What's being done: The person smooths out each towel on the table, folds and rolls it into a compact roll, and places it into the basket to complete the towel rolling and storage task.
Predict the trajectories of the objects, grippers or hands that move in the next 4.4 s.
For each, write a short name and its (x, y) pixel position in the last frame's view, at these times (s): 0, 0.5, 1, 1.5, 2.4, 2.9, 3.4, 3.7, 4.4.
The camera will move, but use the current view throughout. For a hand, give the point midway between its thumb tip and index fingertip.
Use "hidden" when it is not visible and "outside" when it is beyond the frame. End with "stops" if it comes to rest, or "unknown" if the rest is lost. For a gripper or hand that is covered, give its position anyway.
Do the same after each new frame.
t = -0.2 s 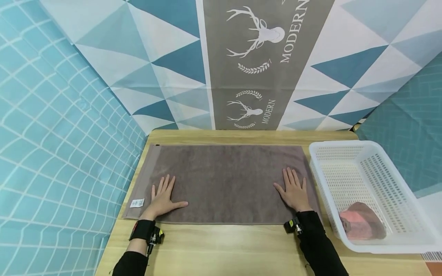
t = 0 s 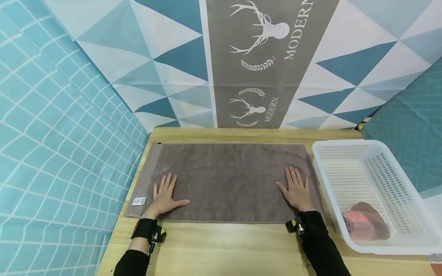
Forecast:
plain gray-brown towel: (227, 182) (227, 182) (227, 182) (227, 182) (225, 184) (224, 181) (222, 184) (220, 177) (219, 170)
left hand: (177, 189) (176, 191) (176, 192) (146, 200) (132, 208) (116, 214) (111, 201) (118, 185) (123, 169)

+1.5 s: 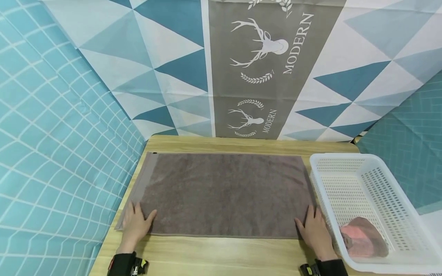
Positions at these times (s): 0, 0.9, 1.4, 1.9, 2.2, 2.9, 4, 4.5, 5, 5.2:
plain gray-brown towel: (222, 193) (222, 194) (221, 191) (219, 194) (217, 187) (216, 180) (221, 172) stops
left hand: (141, 209) (126, 218) (109, 223) (105, 210) (113, 193) (119, 177) (134, 166) (155, 188) (153, 182) (150, 180)
right hand: (302, 215) (309, 223) (312, 223) (304, 215) (300, 197) (299, 178) (289, 164) (286, 180) (297, 189) (299, 191)

